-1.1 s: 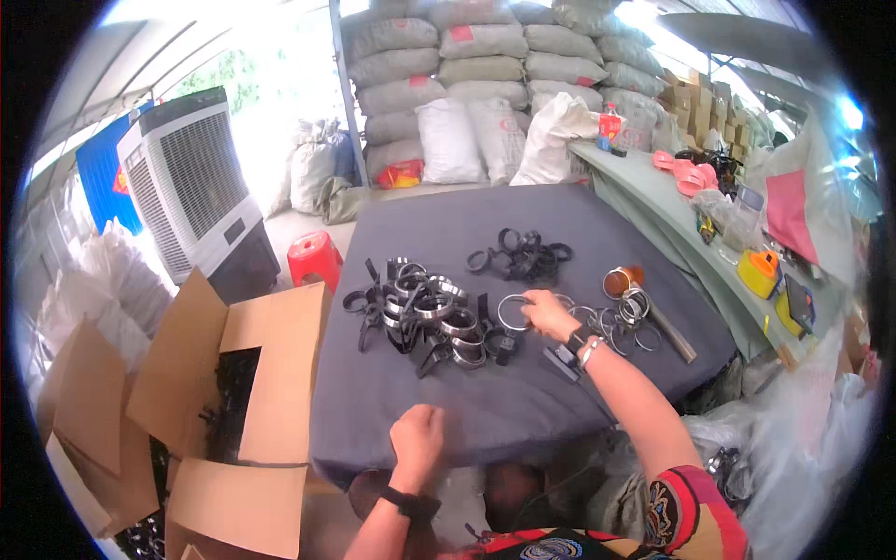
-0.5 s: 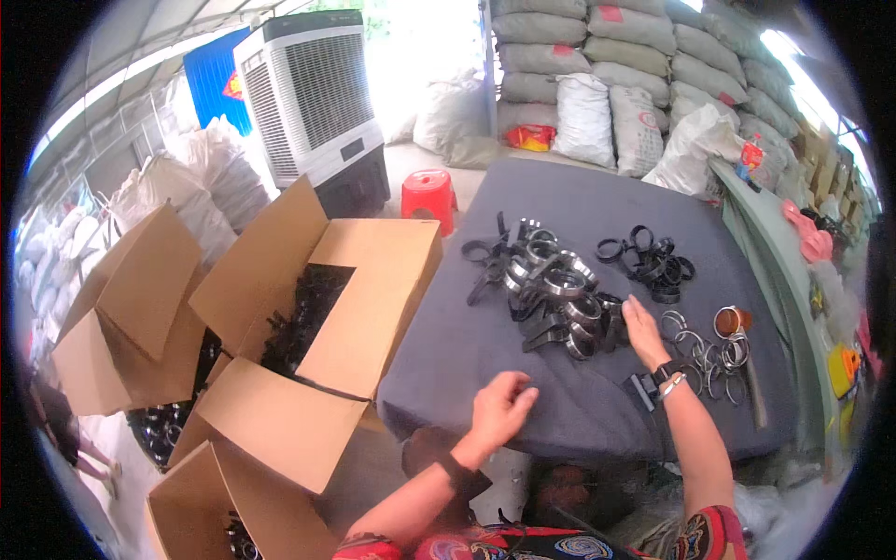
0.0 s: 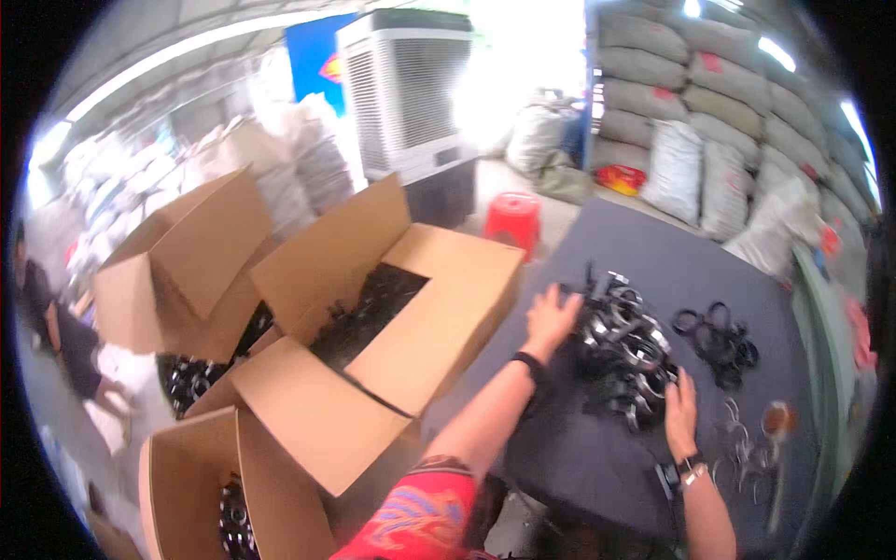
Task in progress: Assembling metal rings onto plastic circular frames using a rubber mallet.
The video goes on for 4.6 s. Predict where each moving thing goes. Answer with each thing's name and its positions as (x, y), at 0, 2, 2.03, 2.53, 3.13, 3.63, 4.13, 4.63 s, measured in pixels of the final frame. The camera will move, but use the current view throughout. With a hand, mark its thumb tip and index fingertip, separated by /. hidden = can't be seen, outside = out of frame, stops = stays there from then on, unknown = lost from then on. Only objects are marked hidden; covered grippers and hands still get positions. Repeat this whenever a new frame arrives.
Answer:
pile of black frames with metal rings: (619, 343) (605, 330) stops
pile of black plastic frames: (718, 343) (716, 374) (718, 374) (747, 376) stops
black plastic circular frame: hidden hidden hidden (709, 368) (718, 360) (646, 463) (643, 465) (639, 465)
left hand: (582, 298)/(556, 284) (529, 399)/(526, 380) (520, 395)/(517, 374) (534, 392)/(532, 375) (543, 385)/(536, 375) (583, 416)/(581, 397) (611, 446)/(591, 450) (608, 458)/(595, 457)
right hand: (673, 387)/(684, 370) (706, 353)/(721, 345) (705, 347)/(718, 336) (693, 392)/(699, 385) (721, 372)/(720, 370) (652, 462)/(651, 457) (664, 465)/(660, 460) (713, 464)/(721, 464)

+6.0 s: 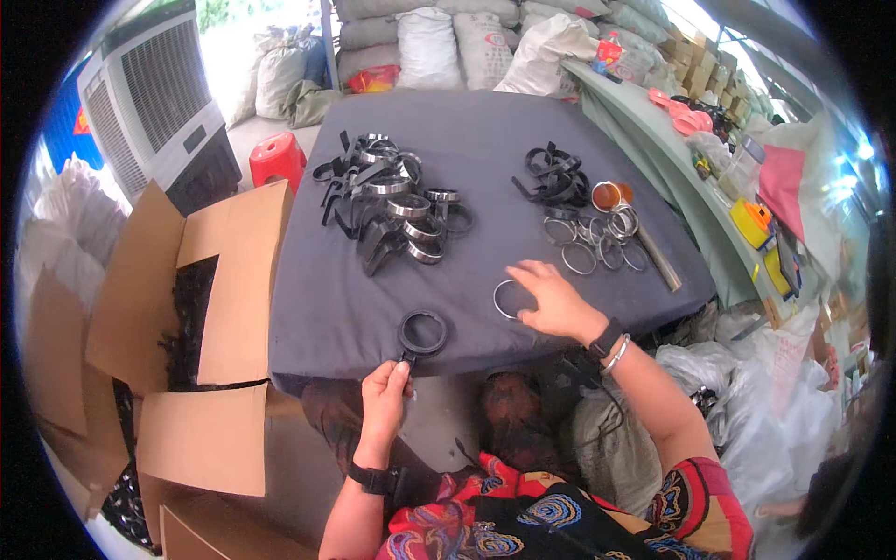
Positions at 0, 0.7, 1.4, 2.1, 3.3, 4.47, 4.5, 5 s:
black plastic circular frame: (423, 333) (422, 334) (437, 334) (415, 338) (414, 344) hidden hidden (431, 314)
shiny metal ring: (512, 298) (472, 301) (516, 286) (469, 306) (417, 339) hidden hidden (430, 312)
left hand: (404, 365)/(407, 385) (404, 371)/(410, 386) (430, 353)/(439, 365) (399, 373)/(407, 386) (408, 376)/(415, 391) (403, 375)/(414, 378) (406, 375)/(417, 378) (382, 323)/(401, 331)
right hand: (524, 305)/(520, 266) (493, 317)/(465, 290) (519, 314)/(509, 267) (496, 318)/(462, 277) (432, 366)/(401, 324) (373, 346)/(374, 308) (378, 342)/(379, 303) (447, 337)/(420, 293)

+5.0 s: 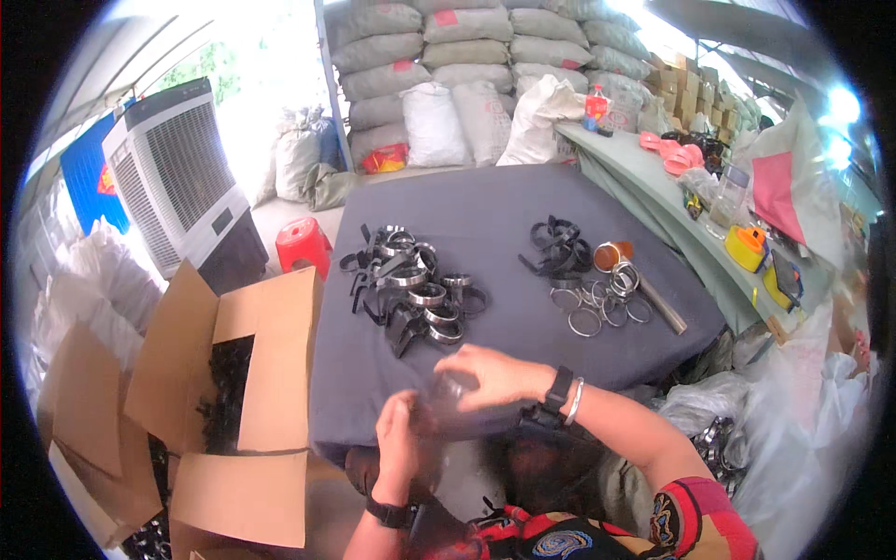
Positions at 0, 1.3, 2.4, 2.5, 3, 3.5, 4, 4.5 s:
black plastic circular frame: (448, 388) (511, 271) stops
black plastic circular frame: hidden (538, 257) (448, 411) stops
shiny metal ring: (584, 322) (584, 322) (539, 360) (538, 361) (505, 375) (496, 381) (525, 366) (505, 380)
left hand: (408, 397)/(425, 403) (441, 392)/(430, 383) (434, 441)/(438, 455) stops
right hand: (465, 406)/(439, 370) (540, 253)/(540, 240) (545, 374)/(547, 338) (542, 378)/(540, 336) (527, 387)/(500, 363) (509, 409)/(503, 342) (517, 370)/(541, 349) (525, 385)/(492, 372)

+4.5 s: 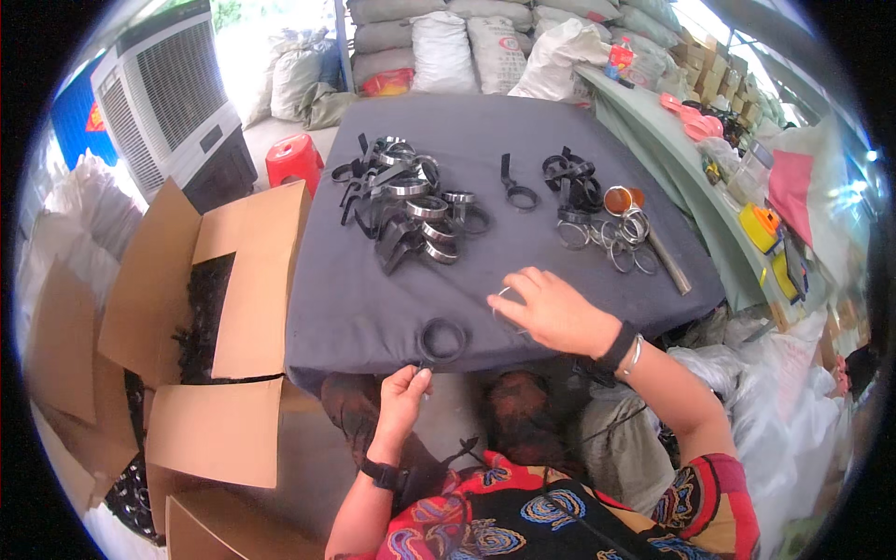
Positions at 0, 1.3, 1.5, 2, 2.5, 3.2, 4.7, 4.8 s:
black plastic circular frame: (442, 339) (437, 345) (428, 346) (471, 281) (507, 225) (522, 229) stops
shiny metal ring: (511, 308) (428, 337) (420, 331) hidden hidden hidden hidden hidden
black plastic circular frame: hidden hidden hidden hidden hidden (563, 211) (460, 300) (456, 300)
shiny metal ring: hidden hidden hidden hidden hidden (561, 244) (472, 343) (471, 345)
left hand: (426, 372)/(429, 387) (431, 374)/(433, 389) (430, 372)/(434, 388) (425, 372)/(432, 381) (439, 316)/(432, 314) (444, 326)/(434, 318) (450, 335)/(440, 337) (447, 335)/(438, 337)
right hand: (529, 317)/(496, 298) (457, 364)/(424, 331) (415, 358)/(409, 317) (404, 351)/(400, 312) (498, 211)/(499, 218) (573, 204)/(571, 188) (473, 366)/(470, 319) (467, 364)/(466, 324)

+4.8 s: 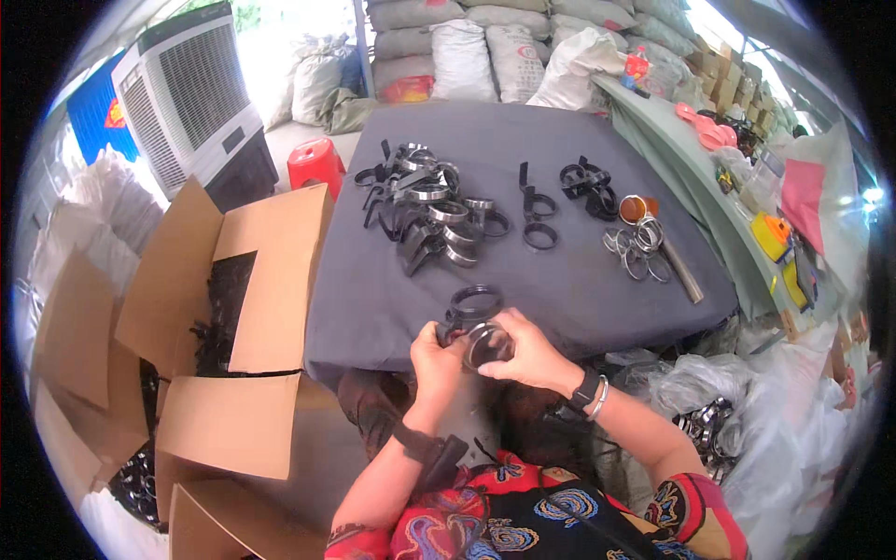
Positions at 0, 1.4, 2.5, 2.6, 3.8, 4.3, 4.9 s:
black plastic circular frame: (476, 302) (453, 300) (431, 334) (432, 335) (436, 341) (432, 341) (426, 341)
shiny metal ring: (489, 346) (482, 351) (507, 309) (508, 309) (436, 334) (432, 336) (426, 338)
shiny metal ring: (491, 349) (489, 351) (568, 280) stops
left hand: (466, 336)/(457, 338) (437, 335)/(431, 337) (422, 368)/(420, 372) (422, 368)/(421, 373) (436, 371)/(435, 378) (436, 374)/(437, 382) (431, 368)/(434, 368)
right hand: (485, 363)/(485, 325) (487, 337)/(483, 336) (515, 330)/(512, 306) (513, 330)/(511, 298) (460, 350)/(415, 331) (407, 351)/(395, 319) (414, 357)/(399, 321)

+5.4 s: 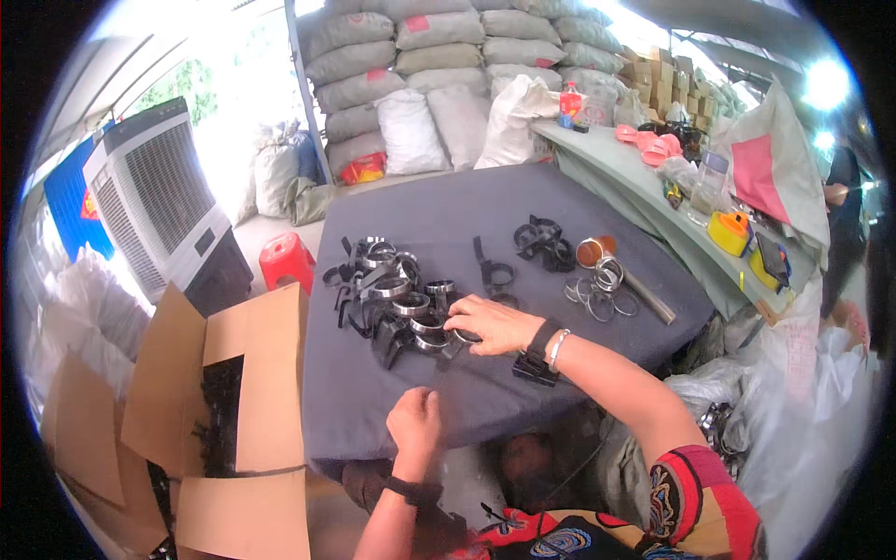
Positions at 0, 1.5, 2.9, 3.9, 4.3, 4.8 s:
black plastic circular frame: (466, 333) (487, 311) stops
shiny metal ring: (466, 330) (487, 307) stops
shiny metal ring: (535, 341) (535, 341) (535, 341) (530, 343) (494, 383) (487, 393)
black plastic circular frame: hidden (529, 232) (502, 264) stops
black plastic circular frame: hidden hidden (536, 209) (416, 412) (428, 419) (431, 415)
left hand: (431, 394)/(426, 394) (447, 403)/(441, 403) (446, 402)/(439, 404) (416, 441)/(427, 453) (426, 451)/(432, 461) (427, 447)/(431, 458)
right hand: (474, 347)/(448, 326) (538, 252)/(552, 237) (549, 202)/(544, 201) (527, 365)/(533, 324) (514, 399)/(493, 367) (495, 426)/(496, 345)

